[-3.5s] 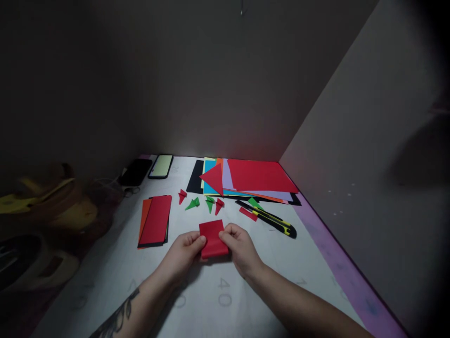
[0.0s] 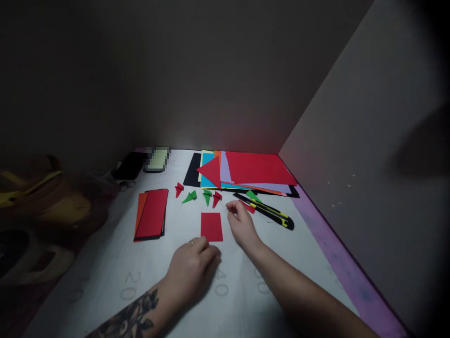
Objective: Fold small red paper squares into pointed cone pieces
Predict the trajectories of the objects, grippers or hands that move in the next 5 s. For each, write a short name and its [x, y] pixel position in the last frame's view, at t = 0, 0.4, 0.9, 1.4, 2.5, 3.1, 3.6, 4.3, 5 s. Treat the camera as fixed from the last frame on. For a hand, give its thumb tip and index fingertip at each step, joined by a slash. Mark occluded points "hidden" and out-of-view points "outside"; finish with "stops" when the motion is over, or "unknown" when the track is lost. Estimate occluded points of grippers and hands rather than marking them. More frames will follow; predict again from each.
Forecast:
small folded red paper: [212, 227] [212, 227] [211, 228] [211, 227] [210, 240] [211, 246] [212, 247] [206, 241] [211, 252]
left hand: [215, 256]/[217, 252] [206, 245]/[204, 252] [203, 256]/[206, 244] [201, 246]/[198, 250] [203, 232]/[199, 233] [204, 234]/[203, 234] [199, 235]/[204, 234] [206, 233]/[200, 237] [211, 240]/[209, 234]
right hand: [230, 214]/[225, 208] [228, 220]/[218, 213] [224, 254]/[210, 242] [230, 226]/[221, 226] [212, 230]/[212, 219] [211, 235]/[212, 233] [218, 235]/[213, 234] [224, 253]/[209, 244] [218, 241]/[219, 247]

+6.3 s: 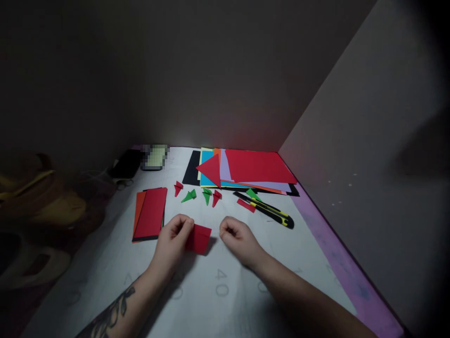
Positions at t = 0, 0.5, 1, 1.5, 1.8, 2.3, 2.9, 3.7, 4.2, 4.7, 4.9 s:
small folded red paper: [198, 239] [208, 251] [204, 233] [203, 229] [204, 224] stops
black and yellow utility knife: [269, 210] [269, 210] [269, 210] [269, 210] [269, 210] [269, 210] [252, 222] [248, 227] [243, 232] [248, 226] [244, 227]
left hand: [196, 221]/[193, 230] [208, 231]/[205, 243] [194, 215]/[195, 210] [192, 238]/[201, 228] [199, 248]/[206, 236] [197, 254]/[199, 251] [188, 245]/[202, 232] [192, 236]/[204, 230] [200, 230]/[212, 225] [198, 228]/[210, 224] [198, 227]/[212, 222]
right hand: [221, 232]/[223, 237] [214, 237]/[216, 244] [235, 216]/[234, 222] [213, 250]/[199, 245] [217, 243]/[207, 235] [240, 224]/[235, 220] [266, 225]/[250, 213] [260, 232]/[244, 221] [259, 234]/[241, 224] [261, 230]/[245, 219] [258, 231]/[242, 220]

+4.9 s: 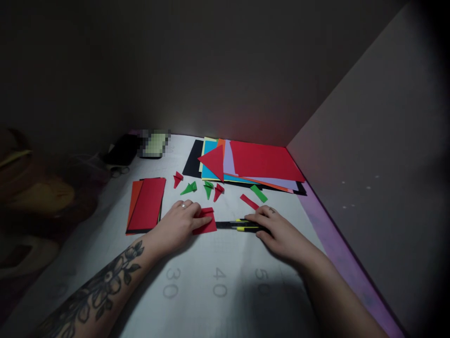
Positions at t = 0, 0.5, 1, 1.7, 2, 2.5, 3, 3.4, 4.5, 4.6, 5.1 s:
small folded red paper: [205, 221] [204, 222] [204, 220] [205, 221] [204, 221] [204, 220] [204, 222] [204, 220] [214, 214] [214, 213] [221, 214]
black and yellow utility knife: [247, 225] [239, 228] [235, 227] [234, 237] [235, 240] [233, 243] [229, 268] [271, 202] [278, 214] stops
left hand: [197, 223]/[213, 218] [195, 220]/[214, 216] [196, 219]/[213, 216] [197, 218]/[213, 216] [197, 218]/[213, 216] [196, 218]/[213, 216] [198, 219]/[213, 217] [189, 206]/[194, 207] [225, 226]/[220, 219] [223, 225]/[219, 223] [215, 222]/[211, 228]
right hand: [261, 231]/[244, 218] [251, 231]/[234, 219] [249, 234]/[230, 221] [249, 244]/[230, 229] [250, 249]/[230, 231] [246, 253]/[229, 235] [252, 262]/[225, 251] [275, 211]/[270, 196] [220, 218]/[225, 224] [222, 217]/[228, 224] [214, 224]/[215, 217]

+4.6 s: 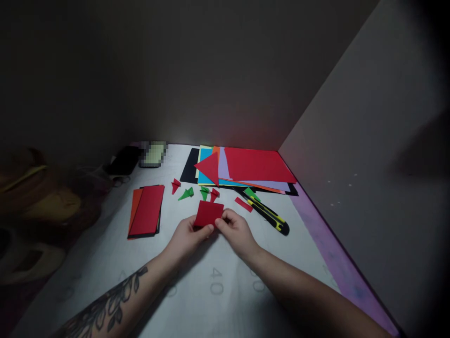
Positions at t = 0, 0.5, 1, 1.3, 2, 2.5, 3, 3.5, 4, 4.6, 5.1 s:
black and yellow utility knife: [266, 213] [266, 213] [266, 213] [266, 213] [260, 205] [244, 214] [240, 215] [239, 213] [238, 215] [235, 222] [235, 210]
left hand: [216, 225]/[213, 224] [210, 223]/[206, 229] [207, 221]/[199, 231] [206, 225]/[203, 231] [199, 223]/[200, 217] [202, 228]/[199, 227] [200, 220]/[203, 220] [200, 224]/[210, 223] [201, 223]/[209, 223] [201, 224]/[209, 223] [193, 224]/[197, 224]
right hand: [216, 218]/[222, 225] [208, 224]/[210, 219] [228, 210]/[233, 215] [218, 219]/[225, 213] [262, 213]/[262, 201] [255, 220]/[246, 208] [250, 218]/[238, 209] [249, 214]/[236, 207] [251, 214]/[237, 208] [249, 221]/[236, 215] [246, 213]/[236, 203]

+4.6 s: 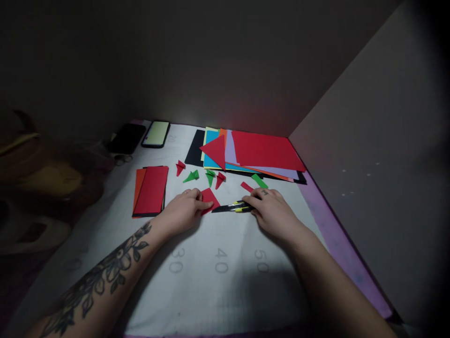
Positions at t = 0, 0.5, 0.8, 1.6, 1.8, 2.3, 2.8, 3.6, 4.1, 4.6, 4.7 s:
small folded red paper: [209, 201] [208, 201] [208, 201] [208, 202] [208, 201] [207, 202] [208, 201] [208, 200] [207, 202] [207, 211] [209, 213]
black and yellow utility knife: [242, 207] [242, 194] [241, 205] [242, 209] [244, 195] [239, 207] [238, 207] [270, 184] [280, 195] stops
left hand: [206, 206]/[214, 206] [198, 207]/[202, 207] [200, 207]/[213, 203] [201, 207]/[213, 206] [199, 207]/[205, 206] [199, 206]/[212, 204] [199, 207]/[214, 204] [202, 203]/[205, 203] [206, 214]/[206, 215] [199, 205]/[198, 204] [200, 206]/[200, 206]
right hand: [255, 206]/[242, 200] [252, 198]/[242, 188] [253, 206]/[241, 198] [256, 209]/[242, 201] [255, 201]/[244, 189] [251, 209]/[238, 200] [250, 209]/[236, 202] [274, 193]/[270, 183] [218, 219]/[209, 206] [215, 227]/[213, 225] [215, 231]/[211, 226]

